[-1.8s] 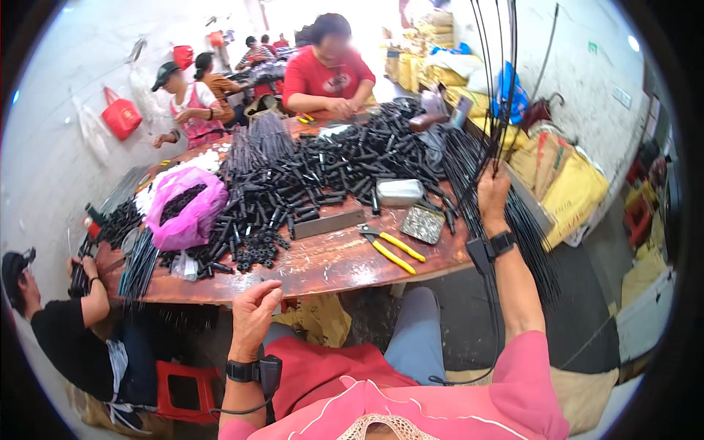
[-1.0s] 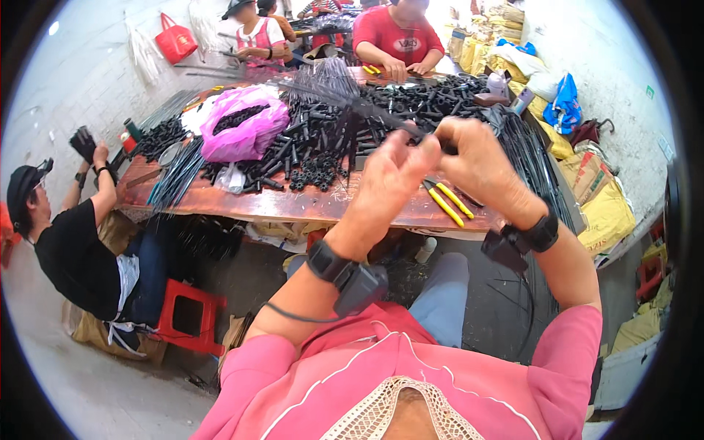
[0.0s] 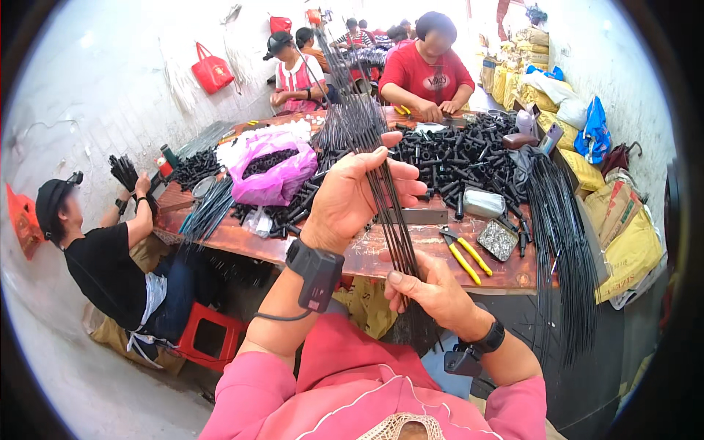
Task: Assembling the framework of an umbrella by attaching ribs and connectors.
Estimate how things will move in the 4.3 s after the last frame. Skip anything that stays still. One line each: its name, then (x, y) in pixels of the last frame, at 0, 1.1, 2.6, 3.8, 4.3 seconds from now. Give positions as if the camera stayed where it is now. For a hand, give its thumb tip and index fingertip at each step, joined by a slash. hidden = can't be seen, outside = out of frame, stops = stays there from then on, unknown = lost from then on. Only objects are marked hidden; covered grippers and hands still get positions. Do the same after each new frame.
bundle of black umbrella ribs: (394, 220) (403, 192) (390, 249) (404, 257) (420, 252)
left hand: (378, 150)/(396, 135) (412, 173)/(420, 142) (409, 273)/(422, 265) (419, 193)/(426, 175) (425, 189)/(434, 192)
right hand: (393, 275)/(381, 263) (412, 238)/(397, 228) (392, 311)/(389, 308) (393, 317)/(389, 309) (416, 329)/(423, 316)

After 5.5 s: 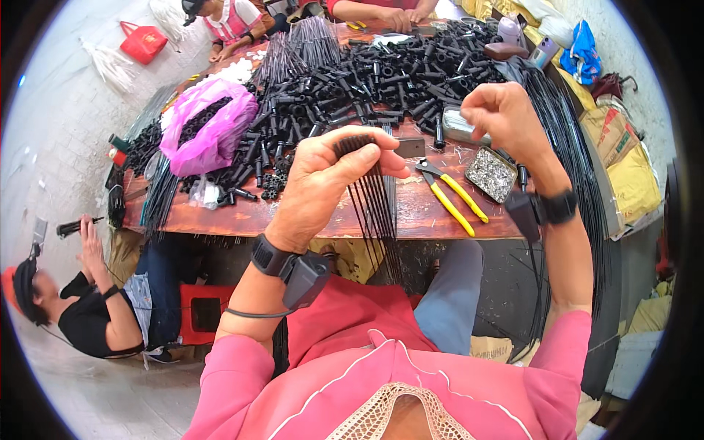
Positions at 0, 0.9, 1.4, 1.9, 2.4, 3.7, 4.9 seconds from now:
thin silver wire: hidden (389, 135) (377, 125) (382, 129) (392, 128) (391, 127) (380, 125)
left hand: (372, 147)/(391, 144) (376, 140)/(394, 137) (374, 137)/(395, 134) (379, 141)/(400, 136) (398, 152)/(411, 136) (400, 145)/(405, 139) (397, 138)/(405, 140)
right hand: (468, 115)/(466, 115) (442, 155)/(400, 132) (433, 149)/(395, 118) (435, 142)/(405, 128) (435, 130)/(413, 128) (430, 125)/(408, 123) (427, 122)/(399, 111)

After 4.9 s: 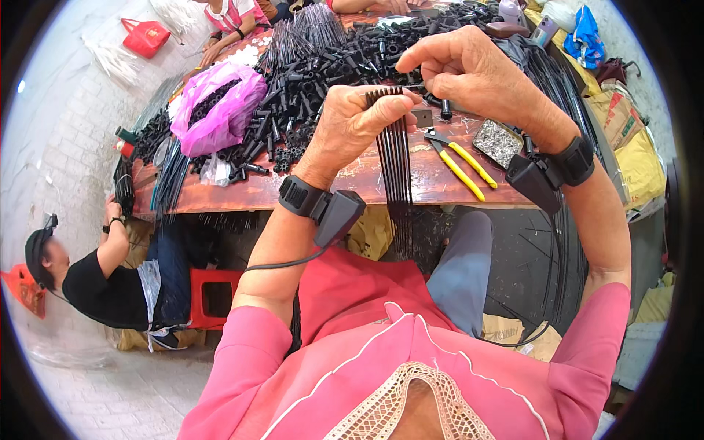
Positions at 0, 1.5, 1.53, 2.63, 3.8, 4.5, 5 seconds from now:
bundle of black umbrella ribs: (396, 170) (382, 160) (383, 165) (390, 227) (383, 229) (383, 226) (384, 223)
thin silver wire: (387, 89) (377, 188) (388, 201) (380, 324) (346, 356) (354, 293) (358, 256)
left hand: (405, 100)/(411, 105) (411, 172)/(408, 133) (412, 172)/(409, 135) (412, 168)/(400, 127) (407, 173)/(396, 132) unknown
right hand: (432, 84)/(405, 75) (370, 213)/(367, 190) (372, 217)/(370, 196) (471, 100)/(472, 97) (420, 112)/(403, 106) (424, 107)/(402, 105) (415, 112)/(404, 111)

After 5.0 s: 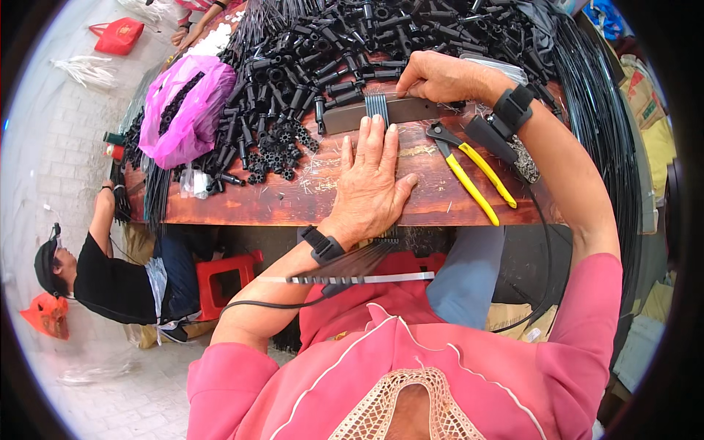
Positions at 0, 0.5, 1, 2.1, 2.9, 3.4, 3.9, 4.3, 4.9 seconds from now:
thin silver wire: (347, 279) (351, 283) (356, 286) (321, 370) (322, 309) (333, 338) (334, 335) (335, 333) (336, 330)
right hand: (415, 94)/(401, 92) (400, 91)/(393, 84) (501, 70)/(499, 64) (414, 88)/(396, 80) (415, 89)/(396, 81) (418, 89)/(394, 82) (432, 81)/(391, 78) (417, 84)/(388, 81) (416, 83)/(386, 80)

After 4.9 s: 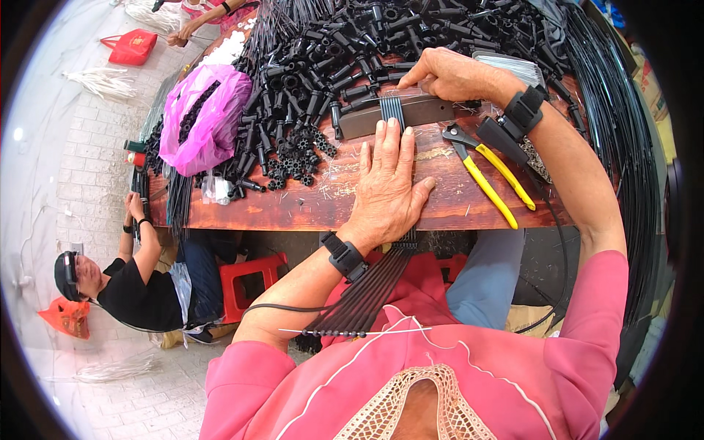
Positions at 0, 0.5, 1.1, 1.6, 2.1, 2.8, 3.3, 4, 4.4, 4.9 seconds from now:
bundle of black umbrella ribs: (400, 249) hidden hidden (413, 249) (440, 228) (439, 243) (438, 243) (407, 97) (395, 285) (360, 270)
thin silver wire: (354, 333) hidden hidden (432, 303) hidden hidden hidden hidden hidden hidden
thin silver wire: (400, 92) (397, 93) (391, 92) (385, 92) hidden hidden hidden hidden hidden hidden
right hand: (430, 84)/(400, 82) (425, 81)/(396, 81) (408, 87)/(386, 74) (434, 260)/(396, 220) (416, 264)/(403, 246) (415, 261)/(399, 251) (414, 251)/(399, 245) (372, 220)/(367, 182) (120, 56)/(270, 48) (426, 179)/(423, 186)

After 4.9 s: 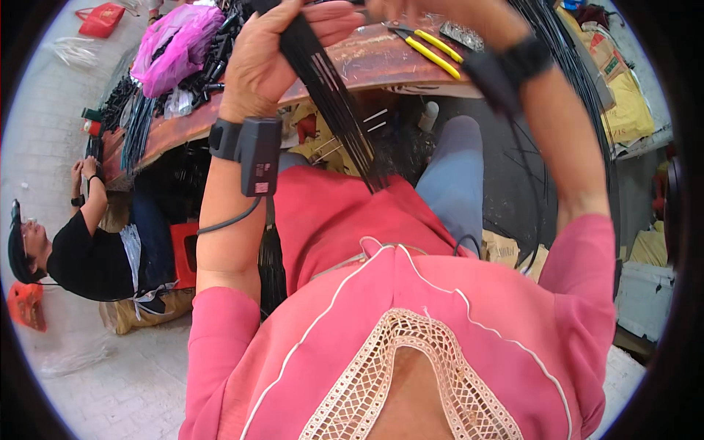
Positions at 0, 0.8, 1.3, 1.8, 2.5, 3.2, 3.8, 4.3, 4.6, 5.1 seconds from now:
bundle of black umbrella ribs: (324, 88) (335, 51) (378, 84) (384, 98) (374, 97) (324, 89) (352, 129) (344, 134) (343, 133) (349, 130)
left hand: outside (302, 38)/(326, 32) (302, 130)/(309, 115) (356, 195)/(382, 186) (382, 233)/(386, 221) outside (239, 77)/outside (319, 96)/(323, 93) (313, 94)/(316, 92) (302, 83)/(305, 81)
right hand: outside/(371, 1) (381, 16)/(368, 24) outside unknown

